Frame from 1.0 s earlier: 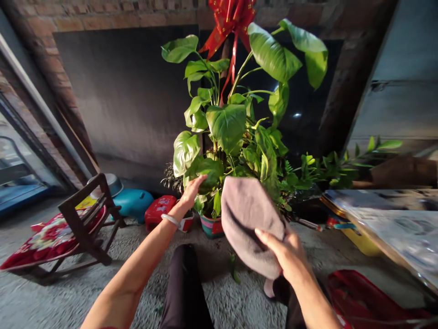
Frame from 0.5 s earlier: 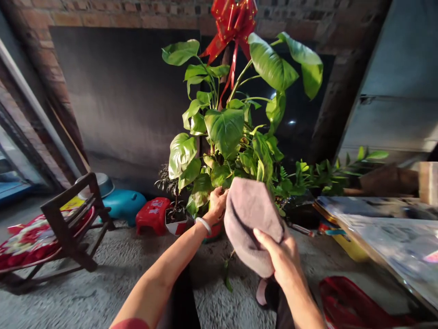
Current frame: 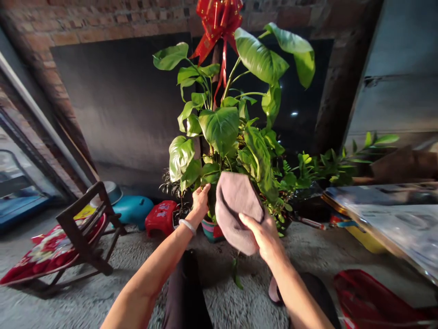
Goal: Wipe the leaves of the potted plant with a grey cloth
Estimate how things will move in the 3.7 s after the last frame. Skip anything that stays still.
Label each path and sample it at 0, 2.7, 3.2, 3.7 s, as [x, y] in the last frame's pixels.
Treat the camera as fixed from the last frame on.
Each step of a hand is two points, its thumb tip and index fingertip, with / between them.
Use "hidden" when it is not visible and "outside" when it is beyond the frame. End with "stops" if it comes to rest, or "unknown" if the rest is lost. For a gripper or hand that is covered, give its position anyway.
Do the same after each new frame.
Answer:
grey cloth: hidden [406, 152] [347, 153] [285, 196]
left hand: [213, 183]/[209, 188] [271, 176]/[265, 154] [240, 188]/[239, 161] [229, 175]/[233, 171]

